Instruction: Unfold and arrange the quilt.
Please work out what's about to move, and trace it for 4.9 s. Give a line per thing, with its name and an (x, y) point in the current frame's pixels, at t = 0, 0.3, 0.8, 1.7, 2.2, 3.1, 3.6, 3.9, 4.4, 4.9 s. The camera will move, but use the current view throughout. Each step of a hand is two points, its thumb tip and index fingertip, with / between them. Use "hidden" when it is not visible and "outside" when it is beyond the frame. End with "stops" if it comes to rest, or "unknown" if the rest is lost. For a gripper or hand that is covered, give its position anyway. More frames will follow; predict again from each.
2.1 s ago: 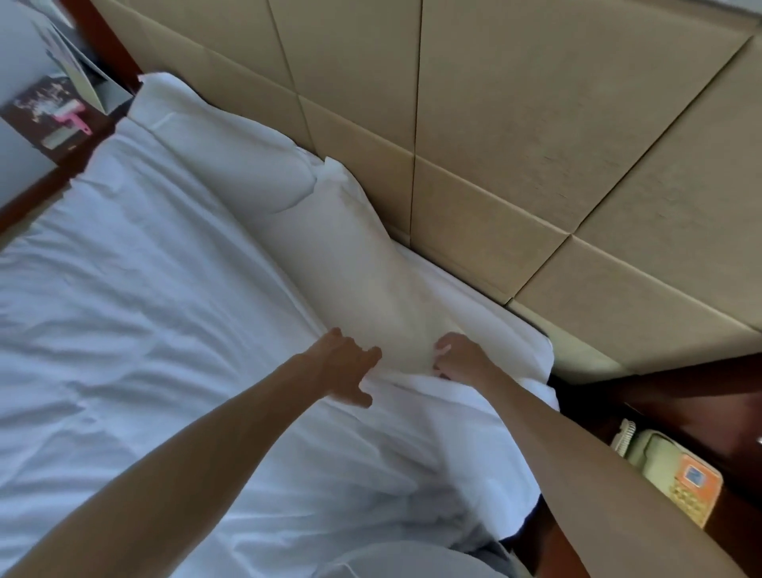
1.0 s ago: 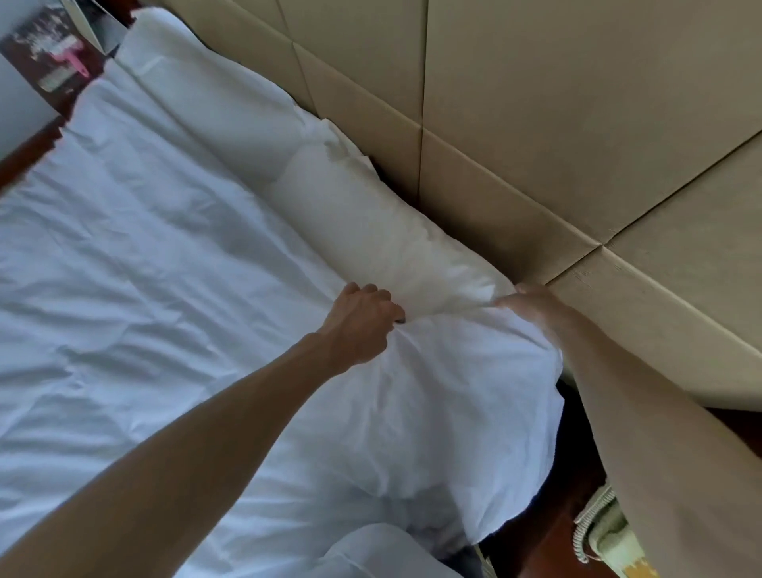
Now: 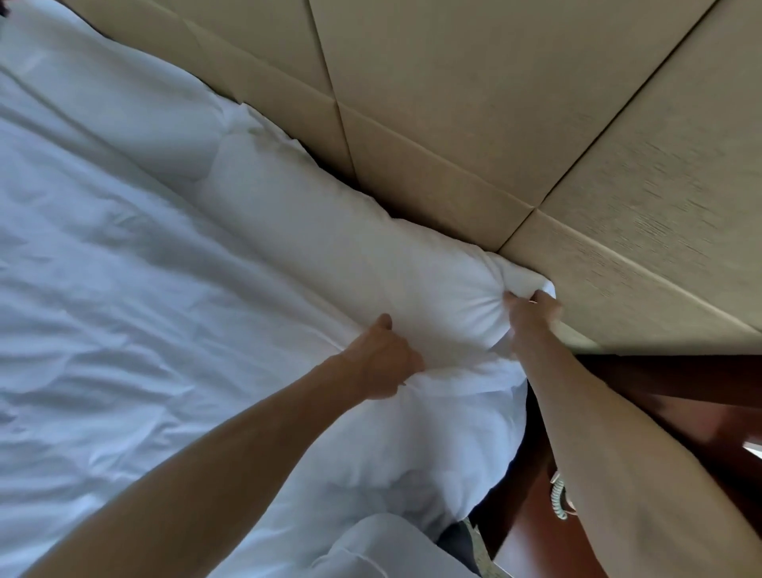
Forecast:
white quilt: (143, 322) (123, 352) (50, 406) (5, 480) outside outside outside outside stops
left hand: (390, 366)/(403, 370) (399, 364)/(412, 331) (339, 366)/(330, 325) (328, 410)/(318, 365) (278, 573)/(276, 553) outside outside outside outside unknown
right hand: (506, 293)/(515, 303) (480, 300)/(521, 303) (418, 328)/(479, 336) (409, 339)/(426, 356) (336, 551)/(339, 514) outside outside outside outside outside

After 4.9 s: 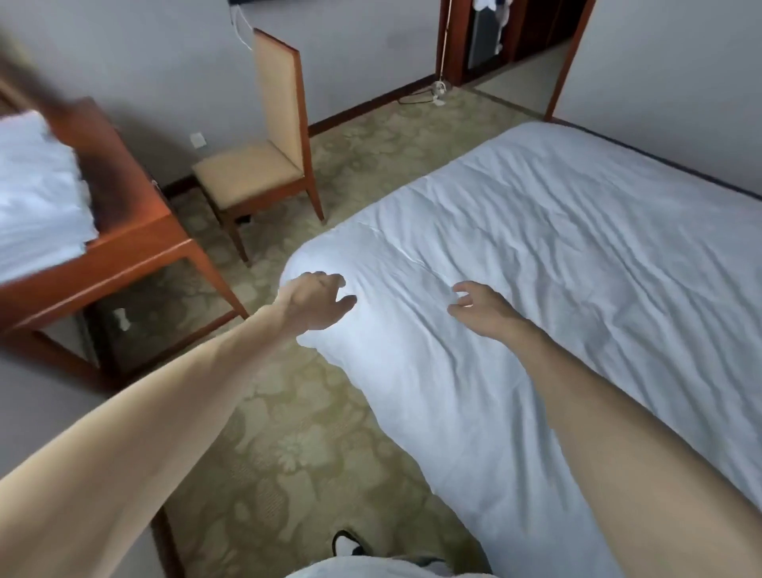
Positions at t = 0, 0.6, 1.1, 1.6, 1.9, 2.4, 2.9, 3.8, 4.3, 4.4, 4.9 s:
left hand: (353, 293)/(342, 280) (250, 174)/(246, 172) (231, 86)/(230, 90) (319, 46)/(324, 46) (370, 16)/(375, 17) (449, 4)/(450, 8) outside outside outside outside outside
right hand: (452, 306)/(453, 288) (326, 188)/(335, 183) (295, 109)/(305, 105) (368, 79)/(381, 78) (409, 41)/(420, 40) (478, 26)/(486, 29) (550, 11)/(562, 12) (733, 7)/(751, 12) outside outside outside

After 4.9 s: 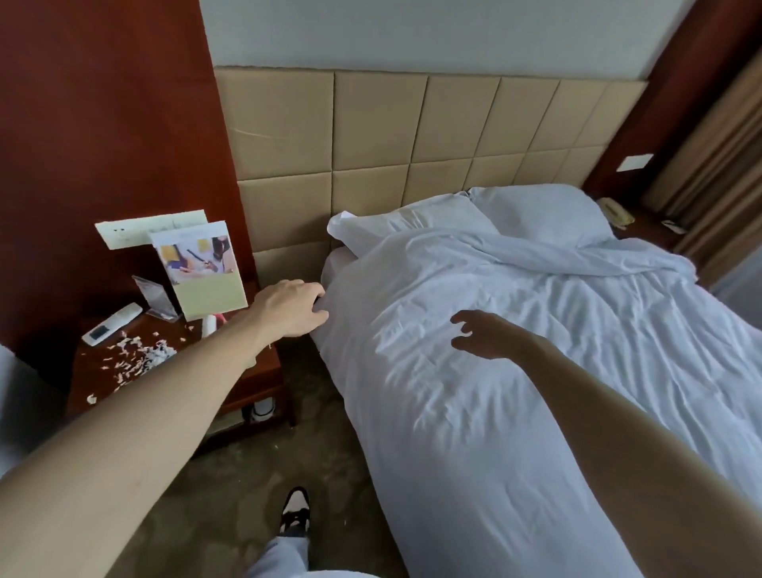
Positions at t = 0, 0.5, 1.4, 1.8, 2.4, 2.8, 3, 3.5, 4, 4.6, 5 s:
white quilt: (583, 358) (583, 358) (542, 263) (567, 278) (527, 310) (494, 304) (494, 309) (521, 328) (484, 329) (442, 304) (668, 546)
left hand: (329, 309)/(323, 291) (372, 243)/(368, 233) (392, 248)/(385, 243) (406, 272)/(404, 276) (362, 307)/(372, 303) (350, 305)/(355, 300) (347, 325)/(340, 328) (348, 311)/(344, 313) (357, 328)/(343, 336) (335, 333)/(348, 344) (362, 288)/(352, 292)
right hand: (452, 342)/(451, 321) (468, 268)/(471, 266) (481, 245)/(475, 243) (502, 290)/(495, 287) (420, 303)/(414, 293) (422, 314)/(419, 310) (430, 319)/(429, 318) (427, 324)/(421, 322) (374, 323)/(368, 305) (362, 332)/(349, 318) (402, 301)/(399, 281)

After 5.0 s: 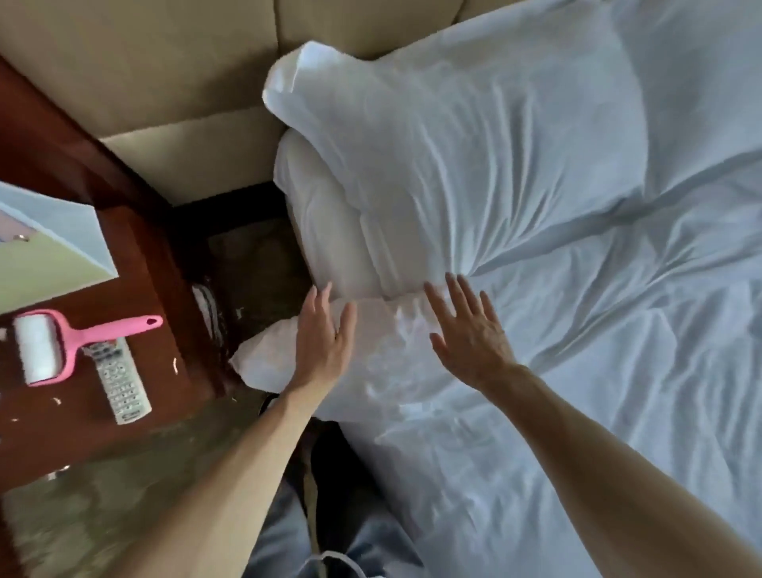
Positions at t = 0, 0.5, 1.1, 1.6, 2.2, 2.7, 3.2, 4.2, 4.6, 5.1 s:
left hand: (350, 303)/(329, 285) (476, 348)/(480, 305) (551, 291)/(552, 262) (669, 267)/(682, 244) (677, 242)/(692, 224) (668, 244)/(681, 227) (665, 244)/(681, 225) (679, 245)/(696, 228) (618, 312)/(633, 305) (514, 407)/(523, 386)
right hand: (431, 333)/(431, 282) (586, 386)/(615, 353) (594, 339)/(602, 325) (638, 301)/(660, 283) (704, 257)/(727, 245) outside outside (643, 304)/(663, 294) (651, 303)/(661, 293) (539, 350)/(562, 334)

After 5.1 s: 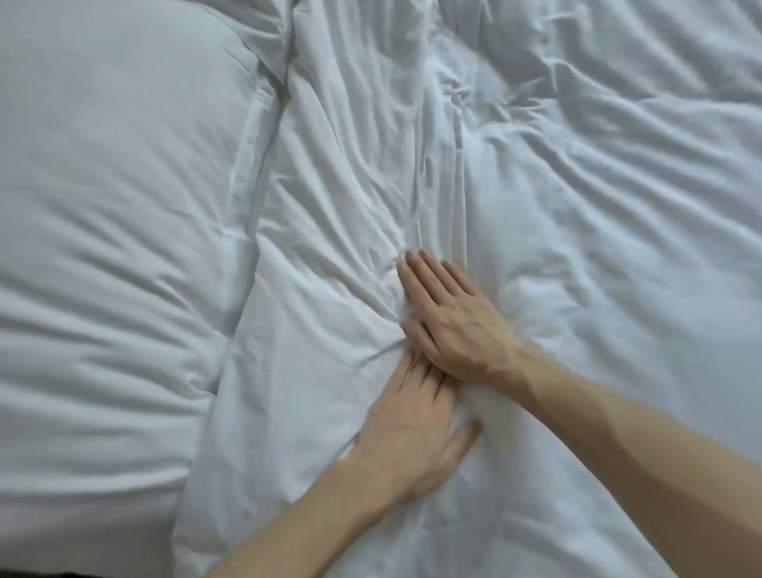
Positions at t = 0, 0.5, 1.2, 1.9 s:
left hand: (468, 418)/(452, 364) (327, 441)/(331, 380) (543, 519)/(524, 447) outside
right hand: (411, 315)/(408, 265) (382, 511)/(372, 443) (640, 488)/(648, 430) outside

